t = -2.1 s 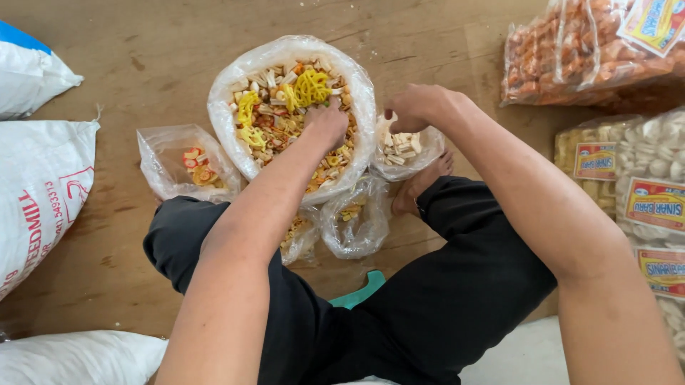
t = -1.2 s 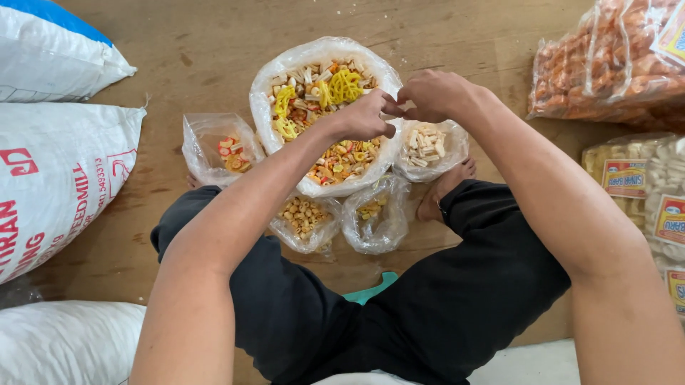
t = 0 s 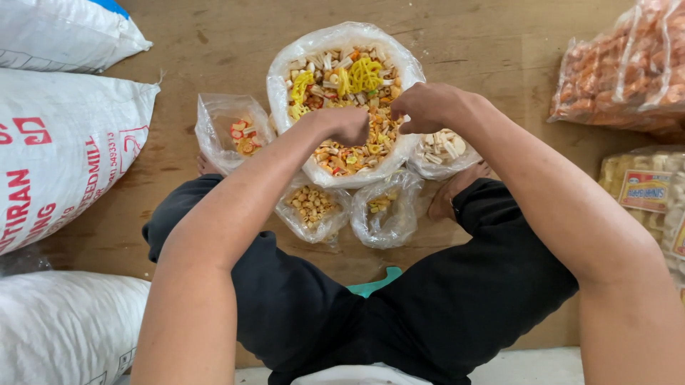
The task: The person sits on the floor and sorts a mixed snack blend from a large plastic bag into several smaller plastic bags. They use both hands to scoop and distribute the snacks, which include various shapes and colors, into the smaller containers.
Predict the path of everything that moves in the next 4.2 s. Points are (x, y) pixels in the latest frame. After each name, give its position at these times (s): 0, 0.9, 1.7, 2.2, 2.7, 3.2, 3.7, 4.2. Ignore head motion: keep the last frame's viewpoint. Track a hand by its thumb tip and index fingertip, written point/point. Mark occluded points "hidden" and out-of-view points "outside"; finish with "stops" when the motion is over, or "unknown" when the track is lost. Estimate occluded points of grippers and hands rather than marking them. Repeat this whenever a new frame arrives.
left hand: (358, 141)/(356, 145) (326, 124)/(326, 121) (234, 142)/(223, 129) (281, 142)/(279, 134) (276, 140)/(279, 137) (283, 137)/(285, 130) (334, 137)/(331, 127) (348, 120)/(334, 122)
right hand: (401, 130)/(394, 120) (330, 124)/(346, 123) (392, 127)/(389, 130) (382, 133)/(381, 135) (390, 130)/(383, 135) (380, 122)/(380, 129) (350, 121)/(352, 121) (346, 109)/(348, 108)

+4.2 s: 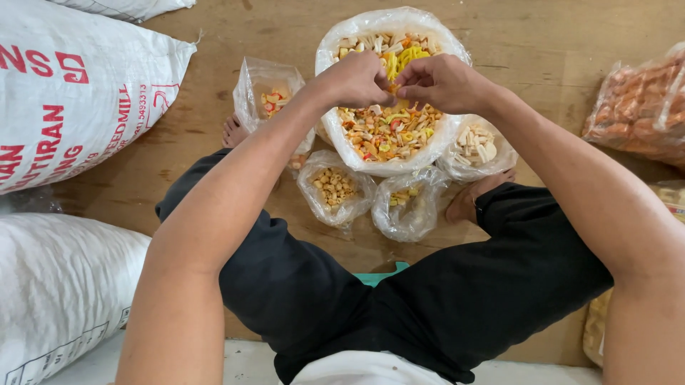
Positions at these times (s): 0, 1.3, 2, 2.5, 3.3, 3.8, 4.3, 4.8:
left hand: (395, 107)/(380, 107) (313, 111)/(304, 105) (353, 115)/(358, 114) (358, 105)/(357, 101) (313, 104)/(308, 99) (340, 120)/(340, 108) (347, 105)/(340, 102) (291, 97)/(284, 94)
right hand: (396, 96)/(397, 95) (402, 119)/(400, 120) (402, 126)/(400, 122) (366, 99)/(366, 100) (363, 152)/(363, 154) (368, 121)/(367, 117) (379, 108)/(381, 105) (429, 100)/(426, 96)

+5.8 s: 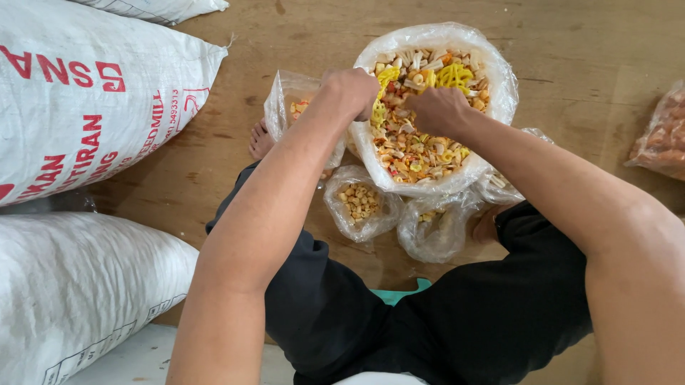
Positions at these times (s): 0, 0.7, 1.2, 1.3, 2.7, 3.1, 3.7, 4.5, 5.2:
yellow lattice cracker: (454, 76) (454, 76) (454, 76) (454, 76) (428, 161) (464, 158) stops
white stick cracker: hidden hidden hidden hidden hidden hidden hidden (424, 127) (506, 134)
left hand: (356, 118)/(353, 112) (363, 118)/(365, 108) (371, 109)/(373, 99) (377, 108)/(378, 97) (347, 109)/(349, 105) (348, 109)/(348, 101) (344, 106)/(347, 100) (367, 117)/(362, 110) (466, 147)/(464, 138)
right hand: (423, 109)/(407, 110) (424, 103)/(423, 110) (412, 105)/(423, 109) (400, 101)/(406, 101) (426, 168)/(405, 147) (435, 117)/(425, 104) (433, 129)/(430, 127) (429, 125)/(419, 121) (509, 141)/(513, 132)

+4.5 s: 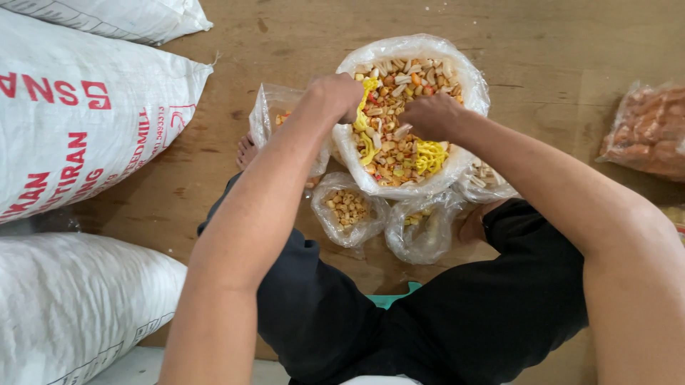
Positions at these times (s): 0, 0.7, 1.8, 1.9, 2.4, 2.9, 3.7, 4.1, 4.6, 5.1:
white stick cracker: (402, 132) (478, 134) hidden hidden hidden hidden hidden hidden hidden hidden
left hand: (347, 123)/(342, 117) (442, 148)/(439, 140) (456, 141)/(461, 137) (464, 138)/(465, 130) (450, 170)/(445, 162) (419, 140)/(400, 140) (379, 125)/(377, 127) (421, 120)/(413, 118) (429, 151)/(418, 148) (392, 157)/(395, 153)
right hand: (407, 129)/(398, 127) (481, 141)/(485, 133) (462, 149)/(464, 131) (460, 147)/(466, 134) (513, 154)/(511, 141) (458, 140)/(453, 142) (414, 150)/(413, 149) (421, 112)/(425, 112) (503, 159)/(503, 145) (427, 158)/(423, 164)

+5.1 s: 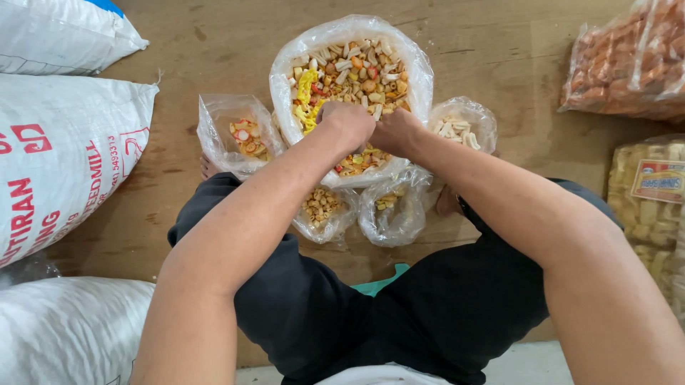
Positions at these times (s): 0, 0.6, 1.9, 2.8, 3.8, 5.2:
left hand: (348, 144)/(351, 139) (352, 141)/(353, 132) (353, 128)/(359, 127) (331, 133)/(332, 131) (323, 123)/(325, 114) (369, 122)/(372, 124)
right hand: (388, 138)/(385, 144) (374, 131)/(378, 124) (380, 130)/(375, 118) (445, 141)/(448, 130) (377, 113)/(373, 114) (382, 110)/(376, 105)

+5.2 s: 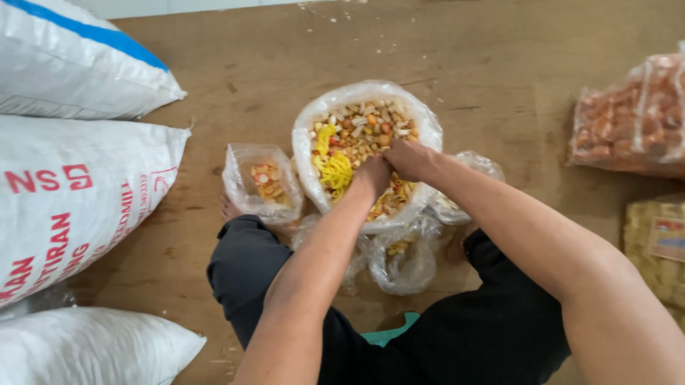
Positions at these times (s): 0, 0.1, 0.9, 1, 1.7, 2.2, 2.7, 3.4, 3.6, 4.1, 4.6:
left hand: (380, 172)/(383, 173) (382, 176)/(384, 177) (367, 173)/(369, 170) (365, 177)/(365, 169) (325, 242)/(333, 232) (329, 264)/(333, 245) (313, 217)/(315, 220) (330, 197)/(335, 197) (322, 185)/(328, 187) (328, 191)/(316, 197) (323, 231)/(323, 232)
right hand: (392, 162)/(387, 157) (389, 163)/(384, 158) (402, 176)/(396, 169) (402, 174)/(394, 168) (342, 224)/(343, 213) (332, 268)/(336, 258) (357, 165)/(356, 155) (388, 168)/(390, 160) (354, 182)/(358, 168) (344, 174)/(340, 179) (356, 174)/(348, 163)

